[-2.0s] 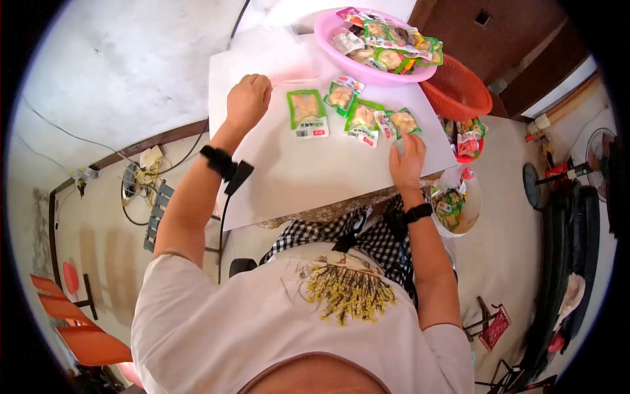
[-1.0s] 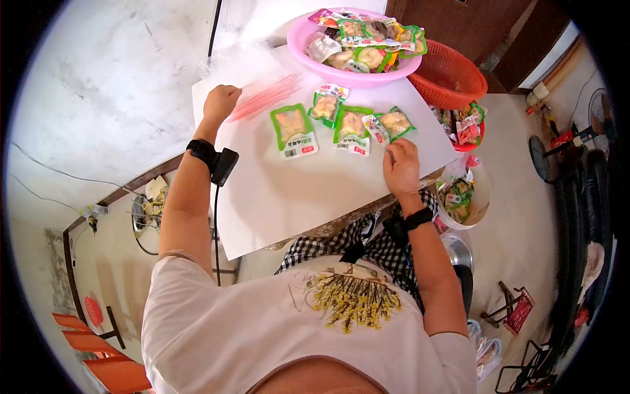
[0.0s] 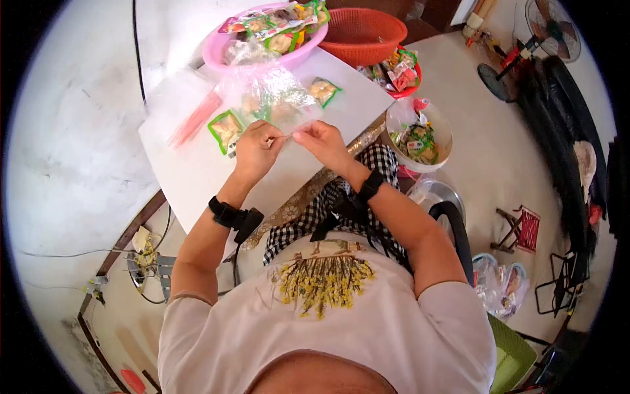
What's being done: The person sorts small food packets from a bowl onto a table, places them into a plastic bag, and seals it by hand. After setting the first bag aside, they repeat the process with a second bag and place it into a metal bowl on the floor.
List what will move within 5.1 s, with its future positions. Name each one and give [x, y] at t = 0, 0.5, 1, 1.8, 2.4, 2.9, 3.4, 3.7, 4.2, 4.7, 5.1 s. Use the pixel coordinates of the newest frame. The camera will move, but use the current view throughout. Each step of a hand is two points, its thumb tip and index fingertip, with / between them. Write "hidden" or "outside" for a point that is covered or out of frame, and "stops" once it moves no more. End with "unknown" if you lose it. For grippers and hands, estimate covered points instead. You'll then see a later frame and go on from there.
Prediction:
clear zip bag with red seal: [268, 96] [283, 107] [285, 123] [283, 134] [277, 136] [256, 143] [246, 158] [253, 163] [255, 158] stops
light-green bordered food packet: [228, 132] [228, 132] [228, 132] [219, 131] [223, 164] [258, 203] [240, 178] [245, 172] [244, 169] [239, 161] [235, 148]
left hand: [279, 137]/[277, 137] [282, 134]/[278, 134] [282, 148]/[284, 138] [217, 150]/[203, 141] [204, 182]/[205, 174] [241, 213]/[243, 203] [236, 197]/[239, 184] [250, 208]/[246, 200] [252, 194]/[252, 185] [255, 188]/[254, 186] [249, 173]/[248, 171]
right hand: [296, 134]/[299, 135] [307, 141]/[307, 140] [312, 143]/[314, 136] [316, 156]/[316, 152] [306, 149]/[310, 149] [291, 155]/[293, 155] [264, 196]/[264, 194] [270, 203]/[271, 199] [276, 200]/[277, 197] [281, 197]/[285, 194] [281, 195]/[281, 191]

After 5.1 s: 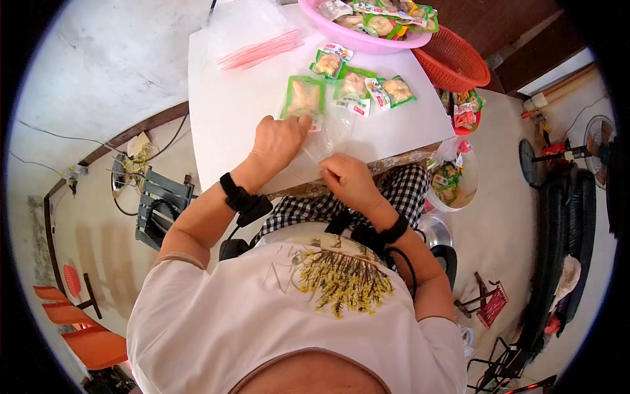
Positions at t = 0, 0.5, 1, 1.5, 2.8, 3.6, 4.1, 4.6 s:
light-green bordered food packet: [304, 102] [302, 100] [304, 101] [304, 101] [296, 106] [310, 98] [319, 95] [319, 91]
light-green bordered food packet: [353, 90] [353, 88] [388, 71] [281, 130] [321, 138] [342, 109] stops
left hand: [297, 132]/[297, 130] [285, 130]/[286, 131] [294, 139]/[297, 109] [276, 145]/[281, 130] [308, 151]/[314, 150] [327, 149]/[332, 119] [311, 82]/[318, 81] [312, 71]/[334, 59]
right hand: [323, 172]/[324, 168] [356, 116]/[362, 110] [418, 81]/[411, 84] [315, 179]/[315, 161] [318, 166]/[318, 160] [320, 164]/[321, 161] stops

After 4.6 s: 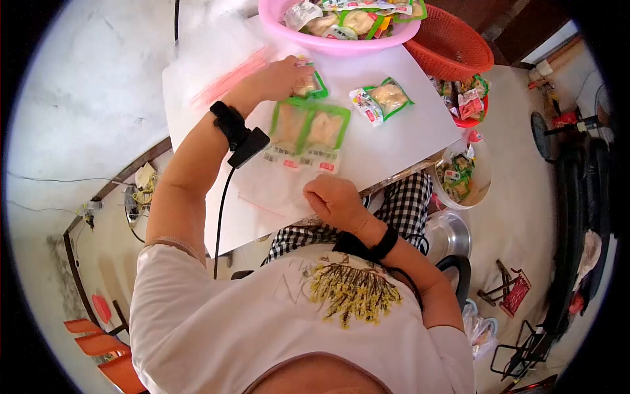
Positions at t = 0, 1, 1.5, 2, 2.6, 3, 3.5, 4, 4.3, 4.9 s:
clear zip bag with red seal: [295, 163] [279, 180] [273, 185] [269, 182] [274, 167] [275, 169] [262, 183] [262, 183] [264, 182] [276, 172]
light-green bordered food packet: [287, 133] [246, 191] [236, 203] [235, 199] hidden hidden hidden hidden hidden hidden
light-green bordered food packet: [324, 137] [297, 156] [291, 167] [296, 169] [300, 158] [302, 157] [288, 170] [288, 170] [291, 170] [301, 157]
small dark-green bordered food packet: [308, 81] [202, 152] [270, 231] [272, 157] [264, 136] [266, 136] [257, 144] stops
small dark-green bordered food packet: [382, 101] [382, 101] [382, 101] [382, 101] [382, 101] [382, 101] [340, 91] [200, 204] [217, 244] [283, 179]
left hand: [291, 92]/[312, 73] [195, 172]/[195, 165] [244, 239]/[252, 227] [256, 194]/[257, 172] [267, 190]/[261, 163] [265, 217]/[269, 195] [232, 213]/[251, 194] [200, 229]/[194, 200] [203, 258]/[206, 235] [268, 199]/[277, 180]
right hand: [308, 196]/[310, 193] [303, 211]/[307, 208] [288, 217]/[290, 213] [270, 231]/[271, 225] [273, 230]/[275, 226] [334, 147]/[343, 130] [361, 110]/[361, 103] [255, 246]/[247, 233] [275, 222]/[280, 219] [281, 228]/[285, 231]

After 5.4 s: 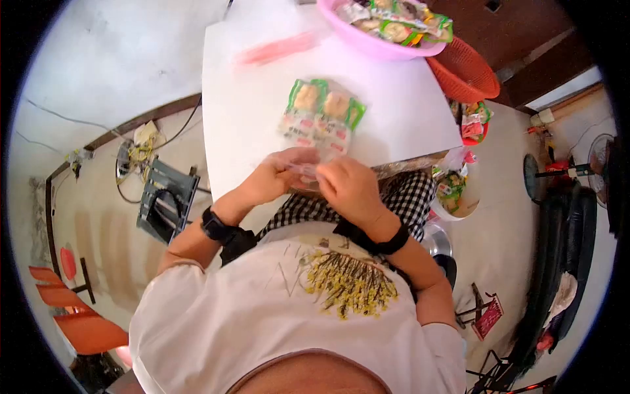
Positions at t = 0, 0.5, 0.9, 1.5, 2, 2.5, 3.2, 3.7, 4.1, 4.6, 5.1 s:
clear zip bag with red seal: [317, 128] [310, 132] [320, 115] [352, 88] [356, 92] [357, 94] [355, 99] [359, 100] [365, 101] [377, 108] [492, 192]
left hand: [307, 171]/[315, 154] [258, 180]/[268, 168] [263, 134]/[263, 128] [303, 43]/[296, 43] [311, 38]/[312, 36] [329, 41]/[328, 46] [346, 54]/[342, 55] [332, 49]/[351, 42] [343, 55]/[356, 47] [353, 58]/[367, 51] [392, 85]/[410, 56]
right hand: [323, 177]/[327, 176] [325, 192]/[323, 187] [362, 155]/[366, 148] [416, 75]/[423, 78] [419, 77]/[422, 64] [360, 63]/[364, 44] [361, 60]/[366, 60] [362, 64]/[367, 63] [412, 83]/[417, 79] [428, 100]/[431, 88] [529, 188]/[527, 194]

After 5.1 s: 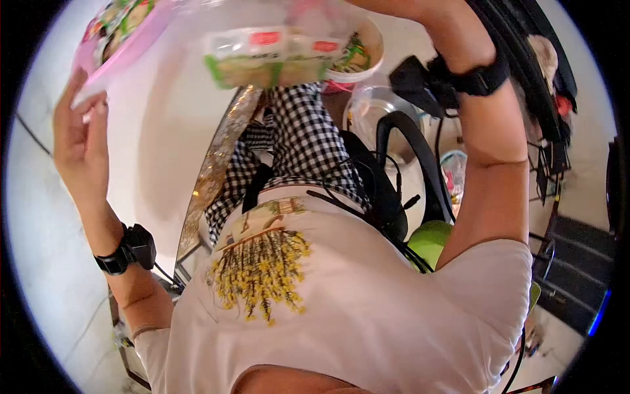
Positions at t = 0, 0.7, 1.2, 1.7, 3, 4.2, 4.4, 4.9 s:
clear zip bag with red seal: [279, 37] [403, 102] [377, 106] [370, 100] hidden hidden hidden hidden
wavy green-bordered snack packet: hidden hidden hidden hidden hidden [117, 17] [114, 9] [119, 94]
left hand: [109, 106]/[94, 76] [215, 138]/[207, 99] [216, 139]/[211, 99] [218, 141]/[214, 100] [128, 148]/[115, 135] stops
right hand: outside [413, 93]/[414, 99] [380, 110]/[378, 115] [376, 103]/[377, 98] unknown

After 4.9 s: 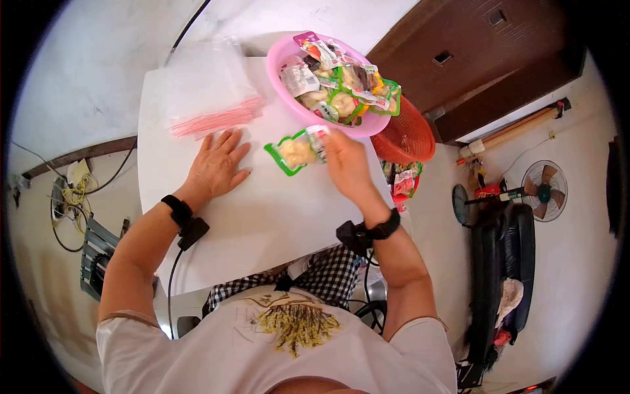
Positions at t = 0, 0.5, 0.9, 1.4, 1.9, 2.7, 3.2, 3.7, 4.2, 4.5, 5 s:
wavy green-bordered snack packet: [299, 150] [273, 157] stops
wavy green-bordered snack packet: hidden hidden hidden hidden [352, 75] [352, 75] [339, 67] [362, 84] [307, 160] stops
left hand: [244, 172]/[246, 144] [244, 171]/[245, 143] [245, 170]/[244, 143] [244, 169]/[244, 144] [243, 169]/[243, 143] [243, 170]/[244, 143] [243, 168]/[243, 141] [243, 169]/[243, 142] [244, 169]/[244, 143] [243, 168]/[242, 143] [217, 116]/[218, 105]
right hand: [327, 137]/[325, 139] [284, 181]/[278, 165] [361, 105]/[366, 98] [364, 89]/[365, 80] [367, 92]/[364, 84] [366, 95]/[360, 88] [336, 71]/[335, 72] [374, 94]/[369, 96] [325, 180]/[322, 177] [327, 185]/[322, 175] [331, 198]/[332, 196]

